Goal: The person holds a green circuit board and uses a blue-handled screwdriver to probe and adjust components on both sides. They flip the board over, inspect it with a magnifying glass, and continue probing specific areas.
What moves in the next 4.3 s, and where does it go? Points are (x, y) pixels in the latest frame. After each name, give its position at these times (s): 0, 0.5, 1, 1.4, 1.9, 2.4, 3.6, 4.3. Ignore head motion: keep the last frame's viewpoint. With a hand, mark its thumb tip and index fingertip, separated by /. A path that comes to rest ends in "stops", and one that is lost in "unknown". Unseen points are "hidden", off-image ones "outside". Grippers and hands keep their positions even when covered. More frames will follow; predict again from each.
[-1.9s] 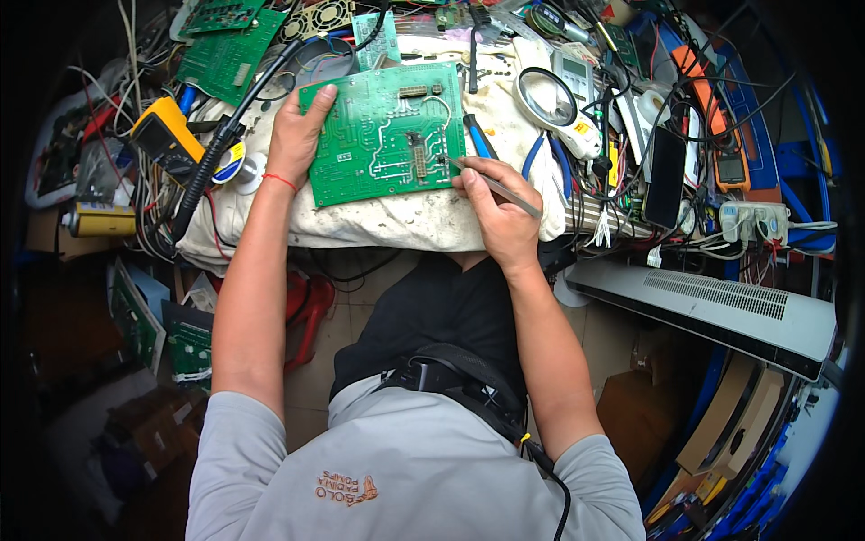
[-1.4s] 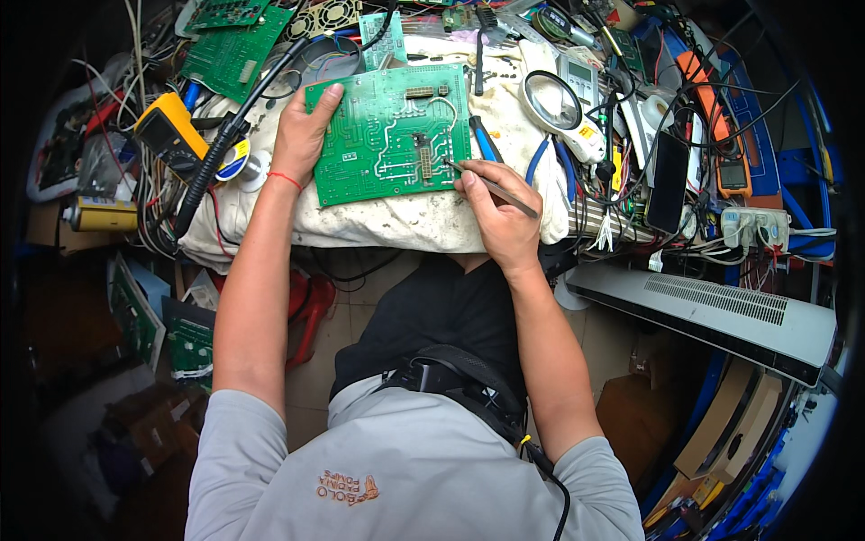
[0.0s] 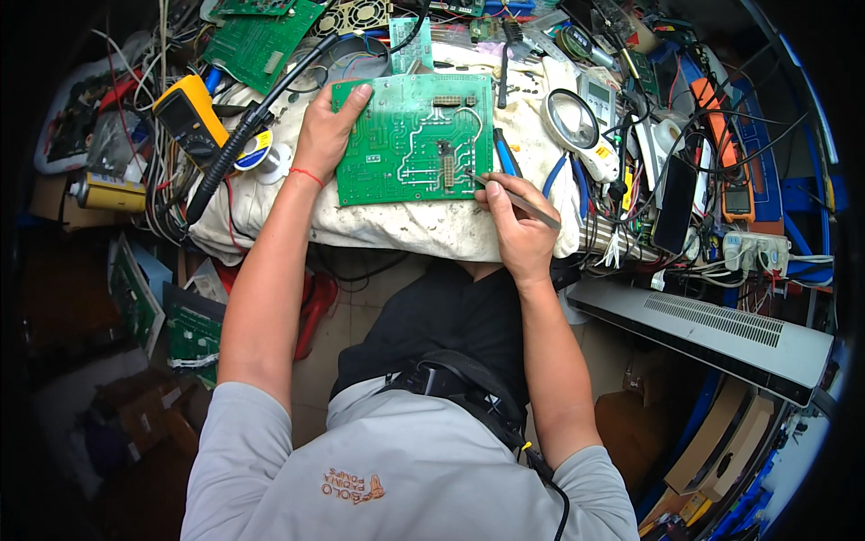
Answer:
right hand: (490, 187)/(488, 178) (489, 188)/(490, 179) (487, 187)/(487, 179) (499, 177)/(513, 150) (498, 179)/(505, 155) (499, 181)/(500, 166) (492, 178)/(492, 169) (483, 183)/(488, 178)

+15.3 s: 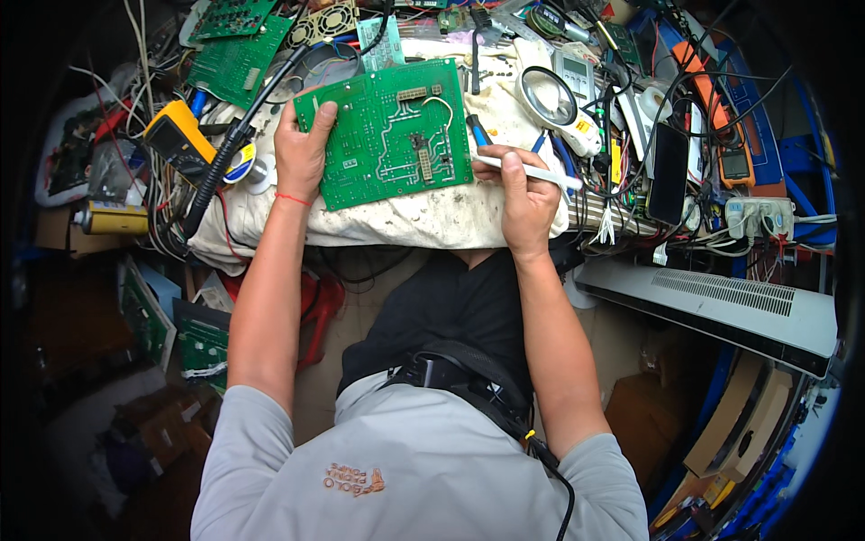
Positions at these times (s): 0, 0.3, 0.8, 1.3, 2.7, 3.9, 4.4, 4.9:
green circuit board with ribbon cable: (388, 133) (386, 150) (416, 240) (416, 258) (415, 257) (409, 256) stops
metal tweezers: (526, 169) (504, 169) (502, 193) (501, 214) (500, 228) (513, 233) (508, 231) (514, 221)
left hand: (333, 102)/(324, 89) (327, 147)/(297, 114) (363, 276)/(330, 232) (383, 315)/(394, 309) (382, 314)/(397, 309) (370, 305)/(390, 305) (367, 304)/(385, 304) (366, 302)/(383, 300)
right hand: (508, 155)/(492, 148) (487, 182)/(465, 183) (518, 188)/(466, 201) (497, 219)/(467, 218) (490, 237)/(460, 234) (486, 234)/(488, 218) (484, 231)/(484, 219) (483, 225)/(483, 217)

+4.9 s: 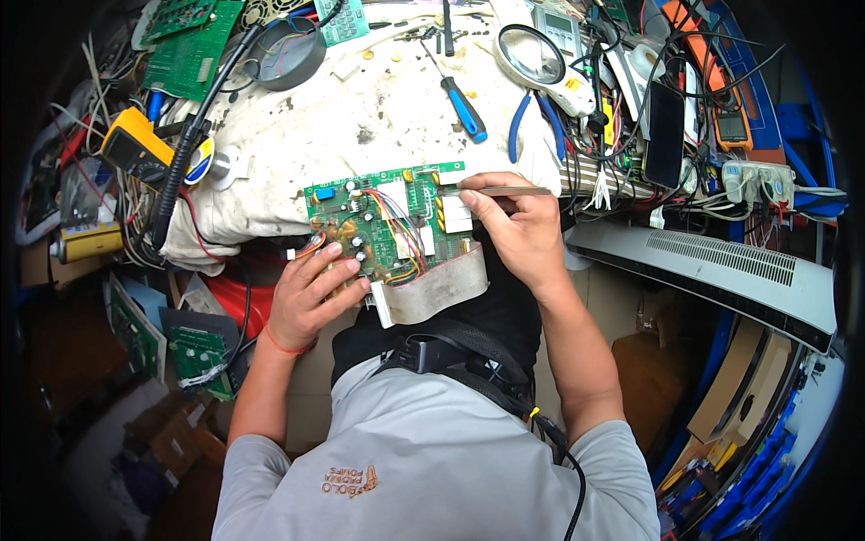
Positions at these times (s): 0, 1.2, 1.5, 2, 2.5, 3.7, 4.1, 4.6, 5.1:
green circuit board with ribbon cable: (389, 233) (391, 231) (391, 232) (392, 232) (393, 232) (363, 234) (315, 226) (305, 281) (321, 311)
metal tweezers: (501, 191) (502, 194) (498, 193) (501, 190) (521, 189) (484, 132) (465, 102) stops
white magnifying glass: (542, 68) (542, 68) (542, 68) (542, 68) (542, 68) (542, 68) (542, 68) (529, 226) (395, 497)
left hand: (350, 289)/(367, 286) (353, 292)/(370, 287) (353, 292)/(371, 286) (353, 292)/(371, 286) (353, 291)/(371, 284) (296, 292)/(303, 250) (246, 326)/(246, 262) (202, 410)/(209, 316) (214, 435)/(229, 319)
right hand: (467, 197)/(467, 188) (469, 196)/(472, 183) (468, 195)/(471, 183) (470, 192)/(472, 181) (504, 199)/(490, 200) (488, 145)/(490, 136) (551, 103)/(585, 69) (604, 306)/(676, 188) (728, 422)/(724, 379)

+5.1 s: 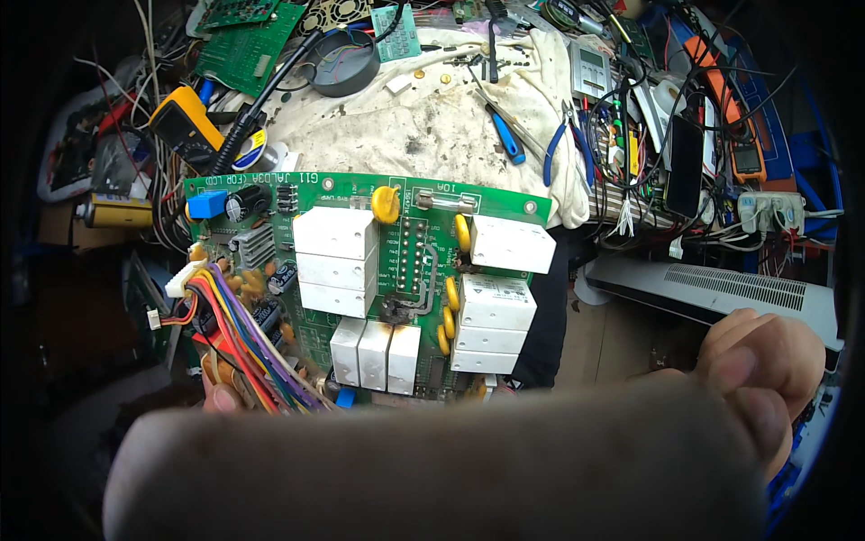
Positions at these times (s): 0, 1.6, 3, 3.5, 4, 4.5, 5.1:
green circuit board with ribbon cable: (368, 298) (365, 257) (346, 264) (348, 266) (266, 31) hidden hidden
white magnifying glass: (439, 473) (477, 470) (470, 442) (480, 434) (725, 237) (753, 171) (772, 186)
left hand: (237, 404)/(267, 297) (240, 392)/(268, 298) (224, 354)/(245, 287) (188, 342)/(211, 293) (106, 298)/(96, 196) unknown
right hand: (750, 402)/(743, 370) (753, 412)/(736, 376) (737, 396)/(719, 366) (713, 382)/(717, 345) (663, 332)/(762, 245) (716, 272)/(789, 214) (728, 283)/(804, 226)

